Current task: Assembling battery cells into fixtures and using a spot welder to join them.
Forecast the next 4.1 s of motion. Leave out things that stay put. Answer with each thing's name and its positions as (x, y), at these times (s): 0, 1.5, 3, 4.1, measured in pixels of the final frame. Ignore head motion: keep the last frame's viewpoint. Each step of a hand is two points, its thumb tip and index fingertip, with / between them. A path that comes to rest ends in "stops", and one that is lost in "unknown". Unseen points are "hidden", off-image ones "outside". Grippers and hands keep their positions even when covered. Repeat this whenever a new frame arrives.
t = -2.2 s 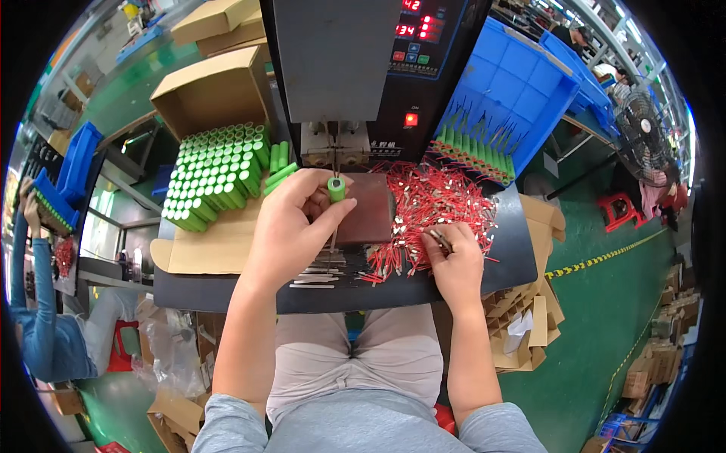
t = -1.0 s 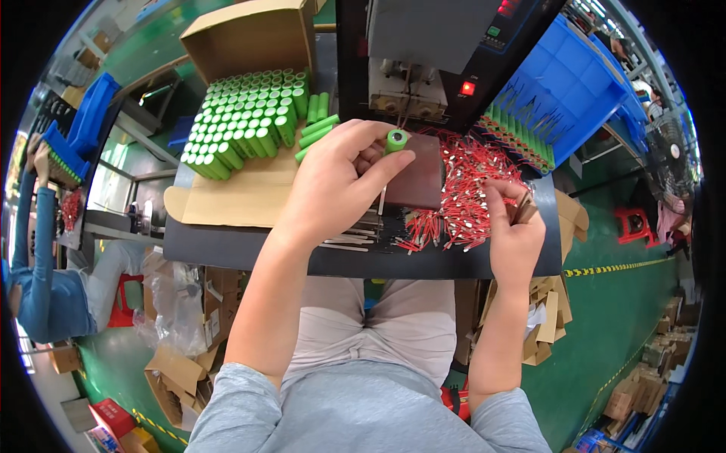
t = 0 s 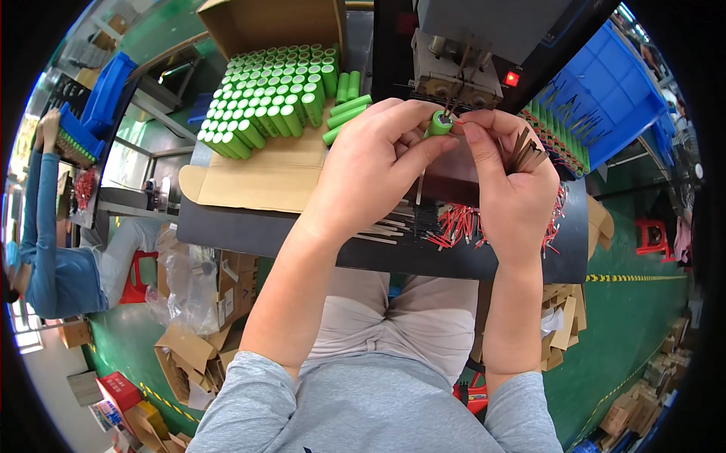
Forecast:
green battery cell: (439, 123) (456, 263) hidden hidden
bundle of metal strips: (525, 153) (517, 281) (511, 251) (655, 369)
left hand: (438, 145)/(432, 116) (452, 279)/(455, 256) (218, 375)/(84, 236) unknown
right hand: (472, 128)/(468, 119) (472, 271)/(461, 243) (484, 222)/(478, 216) (646, 350)/(689, 272)

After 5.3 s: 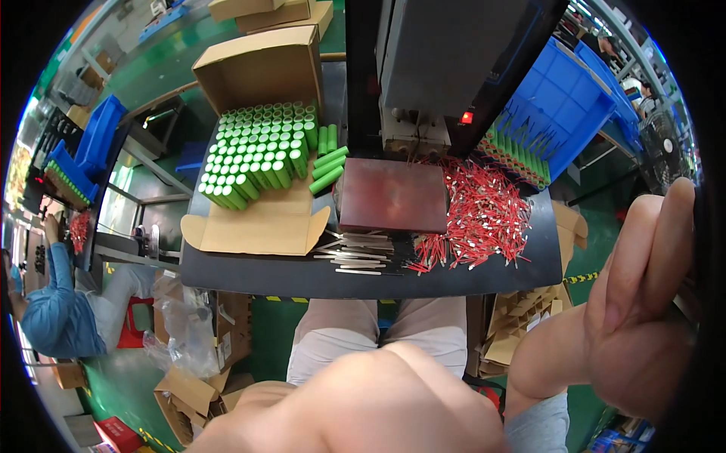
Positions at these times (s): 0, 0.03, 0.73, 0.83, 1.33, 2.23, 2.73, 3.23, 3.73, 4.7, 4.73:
bundle of metal strips: hidden hidden hidden hidden hidden hidden (631, 320) (513, 288) (461, 273) (452, 261) (452, 260)
right hand: (668, 277)/(681, 187) (668, 277)/(681, 187) (665, 289)/(674, 204) (665, 283)/(672, 200) (658, 276)/(658, 199) (630, 278)/(615, 221) (628, 280)/(606, 228) (471, 264)/(468, 254) (439, 260)/(434, 253) (426, 254)/(425, 257) (426, 254)/(425, 258)

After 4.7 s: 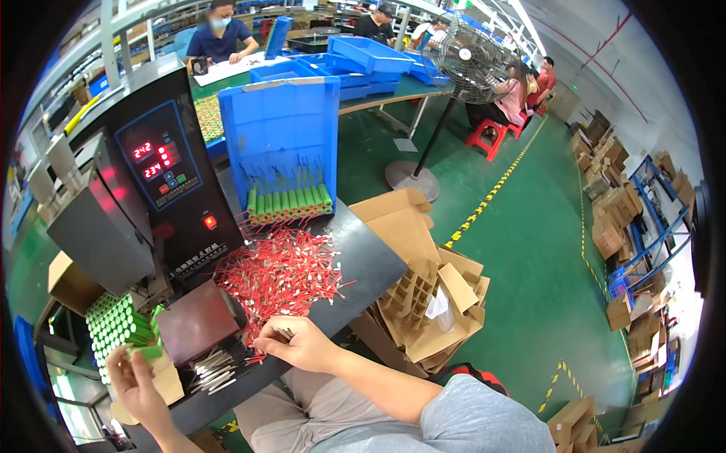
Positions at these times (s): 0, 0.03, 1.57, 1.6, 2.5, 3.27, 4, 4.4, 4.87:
green battery cell: (145, 353) (149, 349) (189, 303) (189, 303) (186, 311) (181, 315) (187, 307) (189, 307) (192, 299)
bundle of metal strips: (284, 334) (283, 334) (204, 269) (204, 269) (245, 265) (281, 302) (309, 282) (303, 290) (297, 281)
metal strip with black lead: hidden hidden hidden hidden (205, 298) (216, 336) stops
left hand: (134, 354)/(128, 347) (139, 350)/(133, 342) (196, 317)/(182, 301) (196, 316)/(182, 301) (192, 324)/(183, 307) (193, 318)/(182, 311) (197, 319)/(190, 303) (195, 318)/(190, 303) (196, 314)/(190, 296)
right hand: (257, 344)/(261, 346) (257, 345)/(261, 346) (185, 291)/(195, 297) (184, 291)/(195, 297) (216, 276)/(224, 285) (271, 304)/(273, 298) (283, 290)/(284, 287) (283, 293)/(275, 288) (264, 286)/(262, 278)

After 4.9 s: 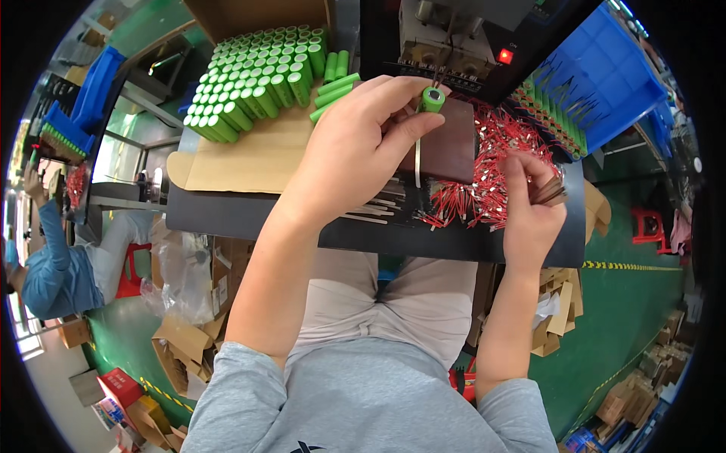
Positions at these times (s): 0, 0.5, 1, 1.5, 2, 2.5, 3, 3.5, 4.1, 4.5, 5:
green battery cell: (431, 101) (427, 99) (428, 97) (427, 99) (421, 97) (448, 235) (546, 101) hidden hidden hidden hidden
bundle of metal strips: (547, 193) (519, 125) (522, 120) (519, 120) (515, 120) (513, 258) hidden hidden hidden (484, 228) (481, 236)
metal strip with black lead: (417, 163) (407, 165) (407, 163) (407, 163) (402, 164) (412, 291) (550, 77) hidden hidden hidden hidden
left hand: (421, 119)/(428, 96) (420, 118)/(424, 88) (420, 117)/(424, 86) (421, 118)/(421, 89) (412, 117)/(419, 90) (443, 252)/(454, 221) (442, 241)/(439, 238) (434, 236)/(431, 235) (387, 220)/(388, 227) (233, 145)/(226, 129) (252, 145)/(230, 118)
right hand: (510, 163)/(512, 154) (459, 101)/(460, 96) (459, 102)/(463, 96) (458, 101)/(461, 93) (453, 102)/(455, 96) (462, 242)/(457, 207) (546, 112)/(559, 115) (521, 125)/(518, 125) (438, 206)/(428, 203) (443, 210)/(437, 207) (441, 218)/(441, 197)

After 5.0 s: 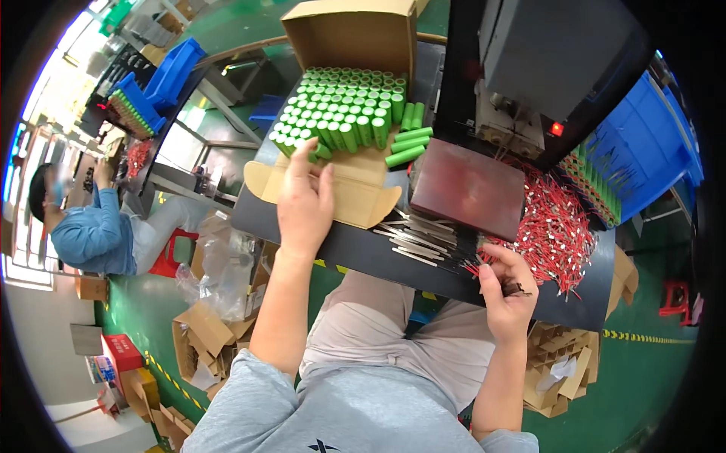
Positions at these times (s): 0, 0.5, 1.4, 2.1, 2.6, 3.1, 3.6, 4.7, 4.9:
green battery cell: hidden (436, 170) (484, 162) (487, 162) (483, 161) (476, 171) (464, 158) (486, 161) (486, 162)
bundle of metal strips: (514, 289) (521, 283) (547, 164) (548, 161) (545, 162) (540, 254) (527, 258) (578, 248) (570, 216)
left hand: (328, 171)/(312, 142) (439, 175)/(425, 151) (477, 178)/(481, 152) (484, 180)/(478, 154) (478, 179)/(477, 152) (475, 189)/(483, 166) (478, 178)/(473, 158) (483, 180)/(482, 155) (481, 181)/(482, 155)
right hand: (482, 268)/(485, 249) (491, 262)/(492, 263) (512, 155)/(506, 172) (508, 156)/(504, 175) (504, 155)/(501, 174) (526, 237)/(529, 233) (515, 249)/(524, 246) (540, 225)/(540, 215) (523, 187)/(521, 175)

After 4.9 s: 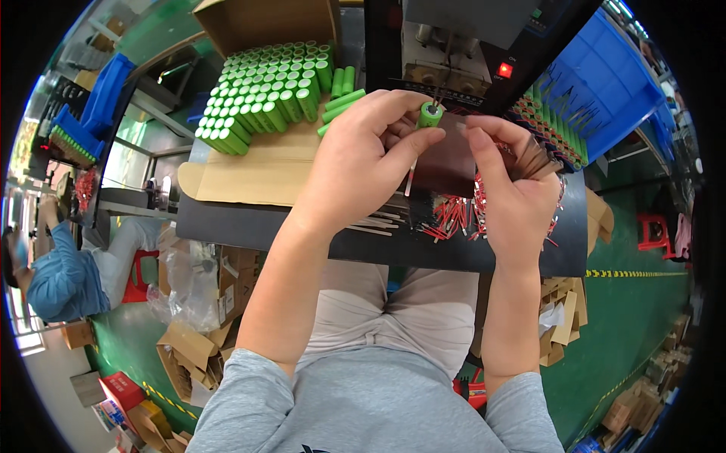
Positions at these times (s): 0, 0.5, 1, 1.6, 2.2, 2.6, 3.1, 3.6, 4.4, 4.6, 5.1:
green battery cell: (430, 116) (431, 116) (431, 114) (430, 116) (430, 120) (448, 214) (572, 144) (553, 122) hidden hidden hidden
green battery cell: hidden hidden hidden hidden hidden hidden hidden hidden (225, 143) (225, 143) (261, 159)
bundle of metal strips: (535, 162) (520, 139) (521, 135) (521, 137) (519, 145) (528, 239) (592, 189) (555, 208) (469, 245) (458, 244) (470, 241)
metal strip with black lead: (410, 180) (416, 179) (415, 179) (414, 180) (411, 182) (415, 283) hidden hidden hidden hidden hidden
red wire lead: (461, 125) (443, 110) (443, 110) (442, 110) (441, 116) (456, 206) hidden hidden hidden hidden hidden
left hand: (427, 137)/(424, 108) (431, 137)/(424, 107) (431, 136)/(424, 105) (430, 136)/(423, 106) (427, 143)/(424, 114) (446, 239)/(446, 210) (434, 251)/(438, 245) (442, 261)/(441, 250) (303, 184)/(289, 156) (250, 161)/(227, 131) (261, 160)/(248, 151)
right hand: (476, 136)/(472, 124) (456, 116)/(454, 106) (454, 118)/(453, 106) (455, 119)/(453, 108) (453, 127)/(451, 114) (467, 221)/(465, 187) (576, 164)/(583, 159) (547, 120)/(553, 115) (436, 228)/(429, 224) (429, 234)/(429, 223) (428, 232)/(429, 233)

